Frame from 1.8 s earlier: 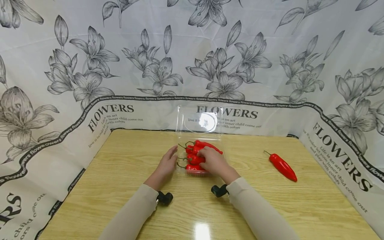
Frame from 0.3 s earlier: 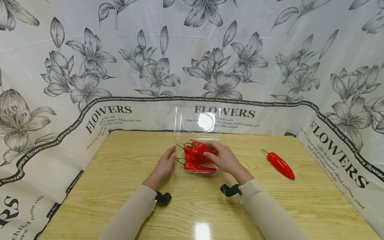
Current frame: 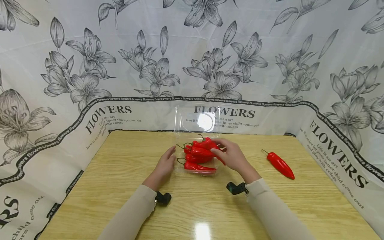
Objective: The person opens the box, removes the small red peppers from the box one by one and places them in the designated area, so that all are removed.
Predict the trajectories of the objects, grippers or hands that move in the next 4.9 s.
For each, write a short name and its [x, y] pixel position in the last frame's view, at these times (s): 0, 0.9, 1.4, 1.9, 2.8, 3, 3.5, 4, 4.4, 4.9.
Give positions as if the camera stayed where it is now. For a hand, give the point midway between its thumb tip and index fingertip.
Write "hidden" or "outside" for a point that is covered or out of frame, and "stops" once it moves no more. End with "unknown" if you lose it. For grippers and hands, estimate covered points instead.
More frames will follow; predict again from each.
red chili pepper: [214, 148] [249, 150] [261, 156] [267, 158] [271, 162] [271, 162] [271, 162] [269, 162] [268, 162] [271, 165]
right hand: [216, 145] [253, 144] [265, 149] [271, 155] [277, 160] [277, 160] [276, 161] [273, 160] [271, 159] [253, 152]

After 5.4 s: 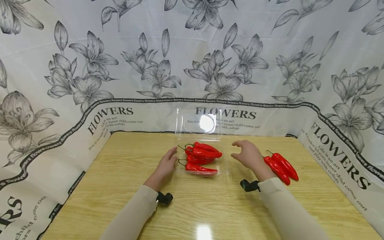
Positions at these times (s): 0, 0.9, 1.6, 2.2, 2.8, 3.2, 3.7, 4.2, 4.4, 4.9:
red chili pepper: [203, 153] [203, 153] [199, 153] [199, 153] [200, 154] [202, 155] [206, 152] [218, 149] [224, 148] [241, 151]
right hand: [238, 149] [213, 152] [208, 154] [208, 154] [208, 155] [209, 155] [213, 154] [223, 150] [229, 149] [245, 151]

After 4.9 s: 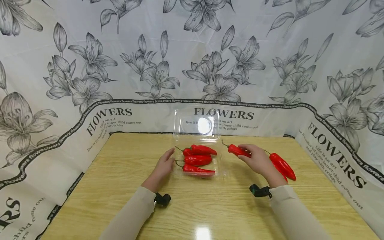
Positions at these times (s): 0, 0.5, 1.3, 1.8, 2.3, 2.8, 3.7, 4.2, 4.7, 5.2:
red chili pepper: [239, 151] [258, 151] [275, 156] [278, 159] [277, 159] [279, 159] [288, 179] stops
right hand: [244, 151] [262, 151] [280, 157] [282, 160] [282, 160] [281, 158] [260, 151] [242, 149] [225, 148] [215, 148]

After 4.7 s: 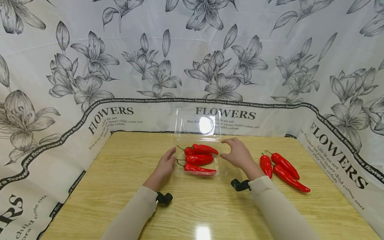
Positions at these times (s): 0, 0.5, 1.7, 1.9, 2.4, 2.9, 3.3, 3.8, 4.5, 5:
red chili pepper: [205, 149] [205, 149] [200, 148] [200, 148] [201, 149] [201, 146] [206, 142] [220, 141] [242, 142] [259, 145]
right hand: [227, 148] [217, 147] [206, 148] [207, 149] [210, 150] [208, 147] [212, 142] [224, 140] [246, 140] [263, 144]

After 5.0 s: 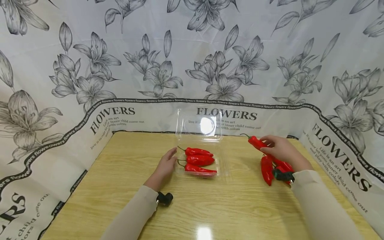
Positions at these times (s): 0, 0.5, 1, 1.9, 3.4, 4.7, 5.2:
red chili pepper: [260, 146] [278, 148] [291, 155] [302, 166] [301, 172] stops
right hand: [265, 144] [282, 147] [294, 152] [305, 162] [305, 165] [279, 150] [264, 148]

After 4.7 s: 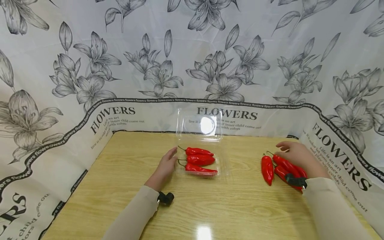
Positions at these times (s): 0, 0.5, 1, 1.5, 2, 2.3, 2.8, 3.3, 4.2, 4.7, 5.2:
right hand: [279, 150] [265, 148] [244, 146] [228, 150] [220, 154] [217, 155] [210, 160] [206, 165] [204, 170] [205, 169] [208, 164]

